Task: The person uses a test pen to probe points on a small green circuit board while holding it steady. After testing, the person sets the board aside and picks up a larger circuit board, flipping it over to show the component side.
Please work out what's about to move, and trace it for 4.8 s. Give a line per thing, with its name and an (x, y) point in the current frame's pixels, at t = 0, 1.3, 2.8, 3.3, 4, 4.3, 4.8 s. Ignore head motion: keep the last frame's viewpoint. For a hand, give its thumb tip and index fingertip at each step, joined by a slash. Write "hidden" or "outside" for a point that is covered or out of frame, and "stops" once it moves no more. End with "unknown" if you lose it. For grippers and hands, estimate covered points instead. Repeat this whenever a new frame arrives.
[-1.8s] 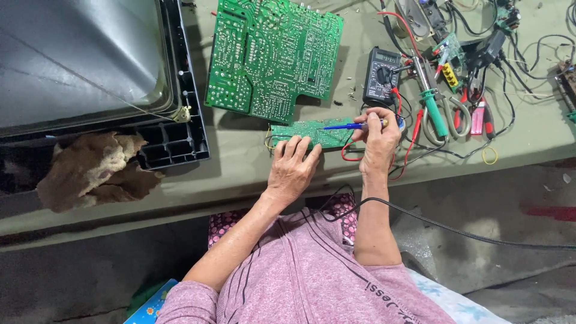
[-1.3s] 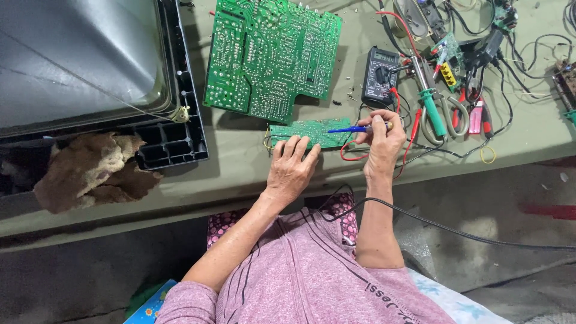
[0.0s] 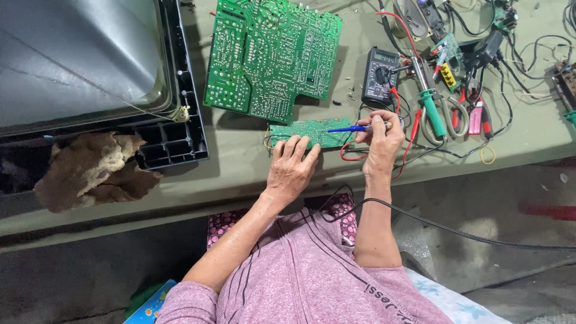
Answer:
blue test pen: (358, 129) (367, 128) (350, 159) (351, 151) (353, 136) (350, 132) (352, 128)
left hand: (315, 157)/(317, 146) (315, 157)/(317, 148) (304, 168)/(303, 155) (303, 166)/(305, 149) (302, 161)/(311, 147) (304, 160)/(312, 147) (305, 157)/(311, 146)
right hand: (376, 117)/(373, 115) (386, 116)/(383, 114) (358, 159)/(354, 152) (362, 140)/(361, 137) (364, 125)/(363, 120) (360, 118)/(359, 114) (361, 116)/(362, 111)

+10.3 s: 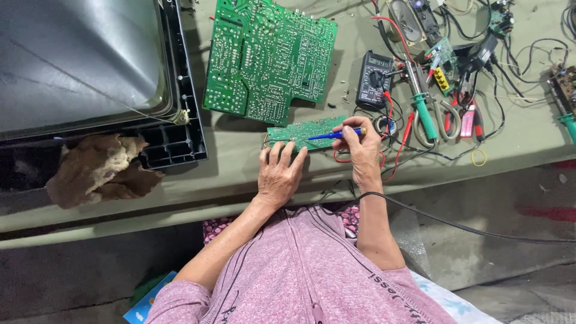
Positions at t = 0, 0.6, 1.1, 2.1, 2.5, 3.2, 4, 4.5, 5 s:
right hand: (345, 127)/(345, 122) (346, 126)/(345, 122) (357, 123)/(357, 120) (353, 121)/(353, 119) (352, 120)/(352, 118) (353, 120)/(353, 117) (346, 119)/(345, 117) (353, 119)/(353, 116) (347, 120)/(347, 117)

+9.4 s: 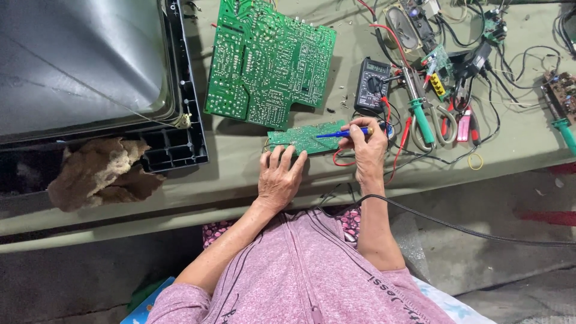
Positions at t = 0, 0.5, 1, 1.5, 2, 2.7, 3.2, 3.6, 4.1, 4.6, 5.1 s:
blue test pen: (344, 133) (342, 133) (352, 133) (348, 135) (350, 133) (353, 134) (356, 135) (354, 137) (355, 134) (348, 132) (350, 131)
left hand: (299, 164)/(305, 154) (299, 165)/(306, 154) (300, 164)/(304, 154) (299, 164)/(305, 154) (299, 164)/(305, 154) (299, 165)/(305, 154) (314, 159)/(318, 149) stops
right hand: (353, 124)/(351, 123) (350, 124)/(350, 122) (361, 123)/(360, 121) (356, 125)/(355, 125) (359, 123)/(358, 122) (362, 124)/(362, 123) (366, 126)/(365, 125) (363, 128)/(363, 126) (365, 126)/(365, 125) (358, 123)/(358, 122) (360, 123)/(360, 121)

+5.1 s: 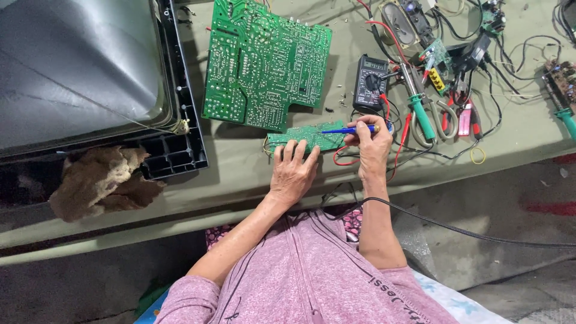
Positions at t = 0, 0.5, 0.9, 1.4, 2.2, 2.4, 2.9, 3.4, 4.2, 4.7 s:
blue test pen: (349, 131) (347, 131) (342, 127) (347, 126) (350, 136) (342, 139) (336, 143) (338, 140) (338, 133) (331, 124)
left hand: (314, 163)/(317, 148) (315, 163)/(317, 149) (314, 163)/(318, 148) (315, 162)/(317, 149) (315, 167)/(317, 154) (315, 168)/(318, 156) (314, 171)/(317, 160) (314, 168)/(316, 157) (313, 165)/(315, 152) (323, 169)/(315, 148)
right hand: (359, 121)/(359, 120) (356, 122)/(356, 121) (351, 119)/(351, 118) (357, 117)/(357, 116) (358, 132)/(358, 129) (349, 134)/(349, 132) (342, 139)/(342, 136) (346, 134)/(346, 131) (349, 126)/(348, 123) (339, 116)/(338, 113)

